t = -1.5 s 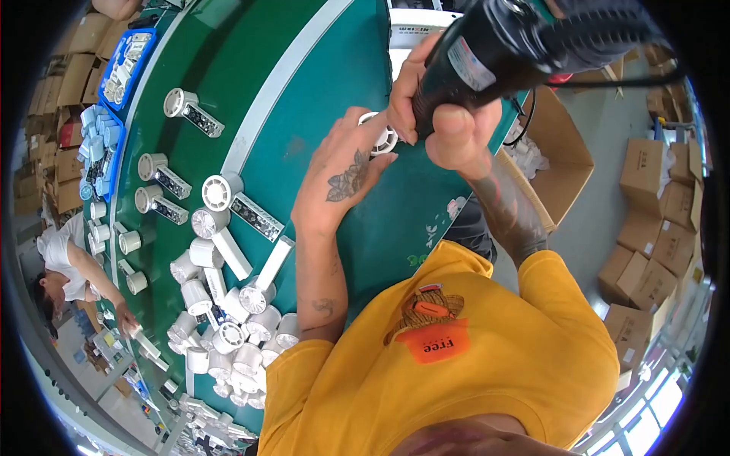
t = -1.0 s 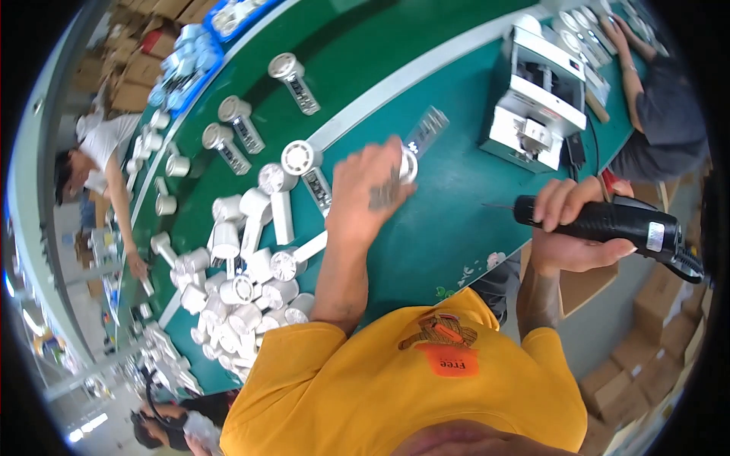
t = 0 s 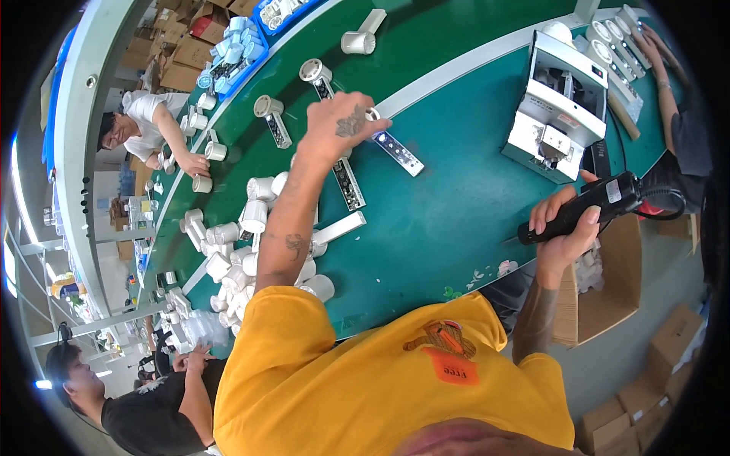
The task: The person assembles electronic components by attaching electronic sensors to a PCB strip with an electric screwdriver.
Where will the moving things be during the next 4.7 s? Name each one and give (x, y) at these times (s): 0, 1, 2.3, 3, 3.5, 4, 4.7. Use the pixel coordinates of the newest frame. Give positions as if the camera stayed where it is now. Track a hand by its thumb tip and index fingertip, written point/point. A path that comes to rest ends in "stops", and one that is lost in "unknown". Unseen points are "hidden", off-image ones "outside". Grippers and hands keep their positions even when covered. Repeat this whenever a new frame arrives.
black electric screwdriver: (584, 209) (609, 111) (606, 207) (604, 140) (618, 160) (613, 119) (567, 100)
white handheld fan with circuit board: (273, 119) (484, 176) (485, 182) (505, 177) (506, 177) (516, 187) (493, 175)
left hand: (386, 127)/(362, 106) (479, 169)/(452, 152) (486, 198)/(494, 182) (503, 194)/(507, 176) (502, 193)/(508, 176) (513, 205)/(521, 184) (479, 198)/(484, 153)
right hand: (601, 210)/(581, 169) (582, 68)/(595, 73) (603, 226)/(604, 159) (610, 107)/(605, 104) (588, 152)/(600, 134) (597, 78)/(601, 83) (526, 88)/(533, 93)

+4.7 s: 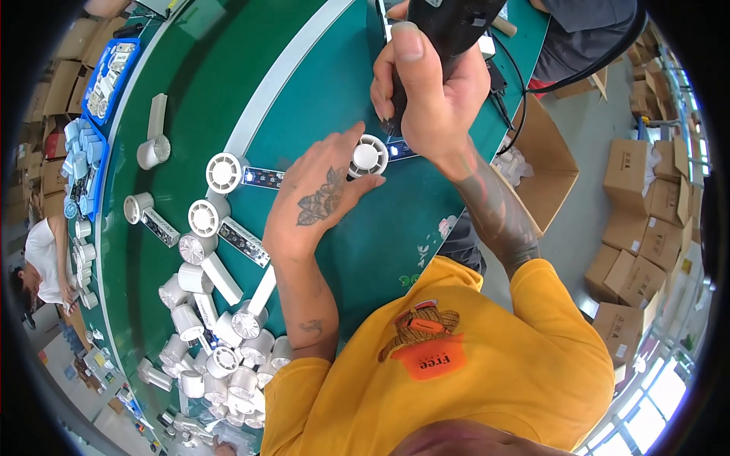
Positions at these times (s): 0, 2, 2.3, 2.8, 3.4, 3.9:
black electric screwdriver: (445, 28) (499, 57) (486, 59) (514, 217) (530, 164) (571, 161)
white handheld fan with circuit board: (383, 153) (392, 157) (393, 160) (381, 164) (144, 153) (144, 153)
white handheld fan with circuit board: (149, 218) (149, 218) (149, 218) (149, 218) (149, 218) (124, 246)
left hand: (379, 180)/(360, 131) (375, 181)/(371, 133) (378, 182)/(375, 135) (373, 179)/(384, 141) (169, 172)/(144, 164) (111, 233)/(98, 223)
right hand: (386, 38)/(395, 39) (459, 42)/(452, 29) (438, 49)/(431, 38) (451, 235)/(452, 130) (565, 160)/(523, 118) (598, 164)/(553, 119)

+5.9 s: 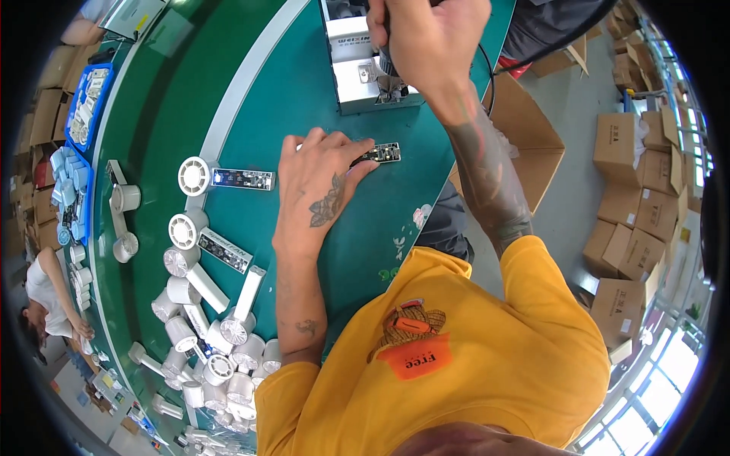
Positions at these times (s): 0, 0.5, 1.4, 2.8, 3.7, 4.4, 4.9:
black electric screwdriver: (399, 17) (436, 52) (431, 16) (512, 96) (399, 54) (470, 109) (430, 26)
white handheld fan with circuit board: (363, 155) (362, 152) (387, 147) (361, 150) (358, 155) (354, 158) (372, 155)
left hand: (370, 165)/(368, 147) (371, 162)/(367, 144) (386, 160)/(384, 132) (356, 177)/(333, 132) (355, 177)/(333, 131) (356, 177)/(347, 131) (356, 176)/(345, 133)
right hand: outside (427, 16)/(413, 28) outside (487, 95)/(496, 32) (341, 18)/outside (400, 133)/(393, 49) outside

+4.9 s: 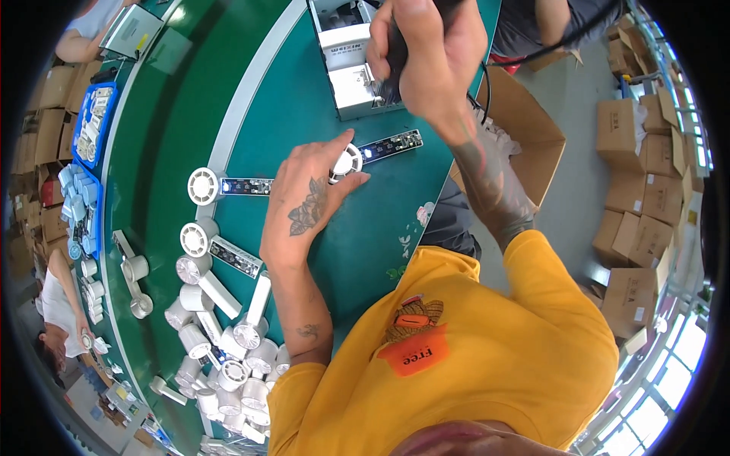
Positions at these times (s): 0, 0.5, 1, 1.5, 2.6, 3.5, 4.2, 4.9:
black electric screwdriver: (416, 28) (411, 35) (428, 43) (469, 168) outside (493, 59) (494, 81) (439, 49)
white handheld fan with circuit board: (226, 186) (226, 186) (226, 186) (226, 186) (354, 153) (366, 150) stops
white handheld fan with circuit board: (371, 153) (357, 159) (349, 158) (330, 166) (127, 150) stops
left hand: (361, 178)/(348, 137) (362, 179)/(351, 136) (365, 178)/(352, 135) (356, 173)/(352, 134) (359, 164)/(346, 129) (376, 159)/(372, 140) stops
right hand: outside (391, 42)/(365, 27) (406, 66)/(371, 33) (427, 206)/(412, 114) outside (455, 56)/(447, 40) (464, 103)/(449, 56) (429, 10)/(422, 24)

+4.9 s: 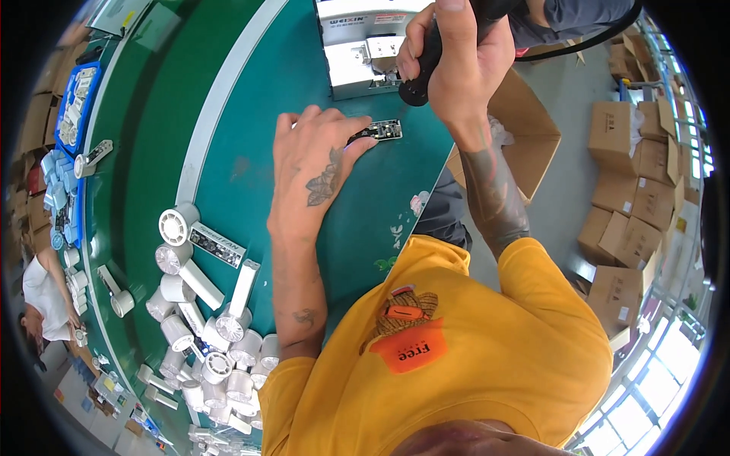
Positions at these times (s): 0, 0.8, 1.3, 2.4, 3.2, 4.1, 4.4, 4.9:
black electric screwdriver: (451, 28) (416, 23) (390, 21) (422, 9) (387, 29) (415, 17) (409, 34) (447, 54)
white handheld fan with circuit board: (356, 135) (380, 130) (352, 140) (359, 137) (347, 145) (361, 141) (354, 146) (350, 147)
left hand: (370, 142)/(365, 124) (375, 147)/(381, 117) (341, 167)/(325, 112) (339, 167)/(325, 115) (340, 171)/(328, 118) stops
right hand: outside/(433, 1) outside (336, 0)/(350, 2) outside (329, 39)/(346, 29) outside (344, 17)/(366, 11) (376, 95)/(379, 51)

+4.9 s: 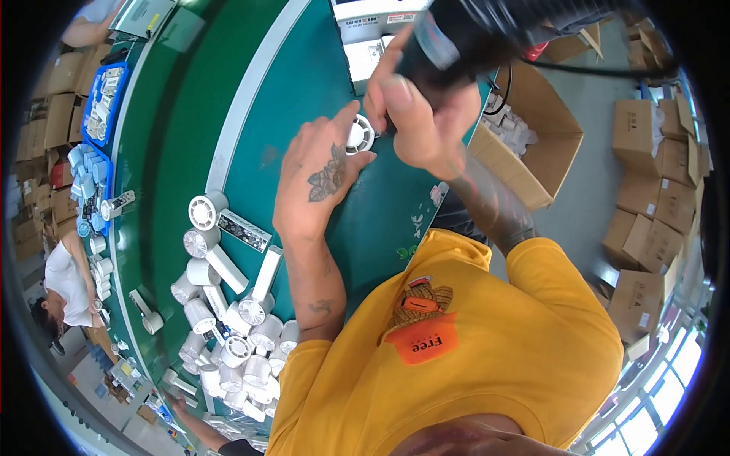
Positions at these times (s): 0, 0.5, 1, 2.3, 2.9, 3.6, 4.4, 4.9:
black electric screwdriver: (451, 46) (558, 136) (566, 163) (473, 81) outside (498, 14) (529, 43) (522, 47)
white handheld fan with circuit board: (367, 132) (271, 128) (180, 138) stops
white handheld fan with circuit board: hidden hidden outside (215, 38) (369, 122) stops
left hand: (362, 160)/(354, 109) (257, 167)/(227, 146) (451, 151)/(420, 117) (204, 70)/(164, 72) (376, 136)/(336, 105) stops
right hand: (387, 84)/(390, 46) (586, 131)/(561, 101) (588, 153)/(572, 138) (499, 65)/(463, 57) outside (503, 7)/outside (566, 39)/outside (549, 56)/(497, 4)

